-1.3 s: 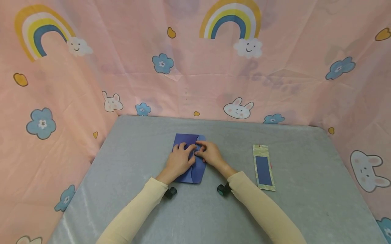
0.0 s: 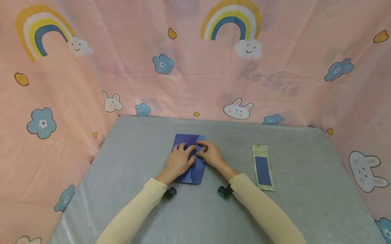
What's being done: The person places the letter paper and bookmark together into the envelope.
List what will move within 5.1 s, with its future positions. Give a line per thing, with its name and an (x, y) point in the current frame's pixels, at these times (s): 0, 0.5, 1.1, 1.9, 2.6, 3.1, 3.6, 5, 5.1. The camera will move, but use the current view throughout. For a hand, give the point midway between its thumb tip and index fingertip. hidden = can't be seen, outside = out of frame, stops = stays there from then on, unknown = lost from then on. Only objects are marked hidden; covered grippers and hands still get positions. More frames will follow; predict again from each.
right hand: (202, 147) (204, 148) (210, 148) (227, 147) (243, 149) (255, 148) (266, 148) (267, 152) (267, 152)

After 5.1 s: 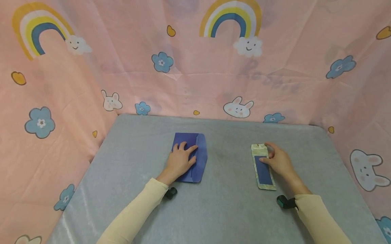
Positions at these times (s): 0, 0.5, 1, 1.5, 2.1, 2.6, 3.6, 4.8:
blue bookmark with pale green patterned border and pink tassel: (263, 167) (263, 167) (263, 167) (262, 165) (257, 163) (250, 162) (234, 162) (214, 162)
right hand: (267, 150) (266, 151) (267, 151) (267, 148) (262, 145) (256, 145) (240, 145) (219, 145)

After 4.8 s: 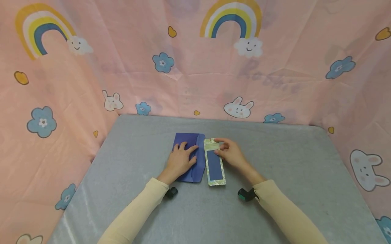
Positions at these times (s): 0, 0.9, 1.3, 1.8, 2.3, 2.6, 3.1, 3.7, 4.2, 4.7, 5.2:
blue bookmark with pale green patterned border and pink tassel: (214, 162) (211, 160) (211, 160) (210, 161) (209, 161) (207, 161) (203, 160) (199, 160) stops
right hand: (220, 145) (216, 144) (217, 144) (215, 146) (213, 146) (211, 146) (210, 143) (207, 143) (207, 143) (210, 145) (211, 148)

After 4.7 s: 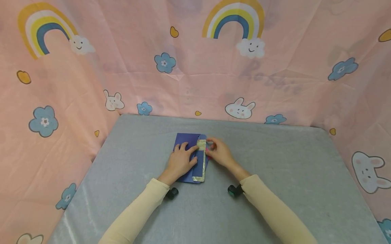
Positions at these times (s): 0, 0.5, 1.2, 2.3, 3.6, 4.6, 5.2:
right hand: (211, 145) (212, 148) (209, 149) (206, 153) (205, 154) stops

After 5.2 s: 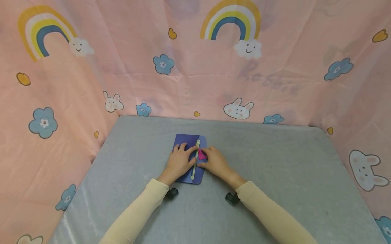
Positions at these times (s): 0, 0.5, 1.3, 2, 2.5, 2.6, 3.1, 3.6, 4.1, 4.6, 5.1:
right hand: (205, 157) (206, 151) (206, 149) (203, 149) (205, 147) (205, 148) stops

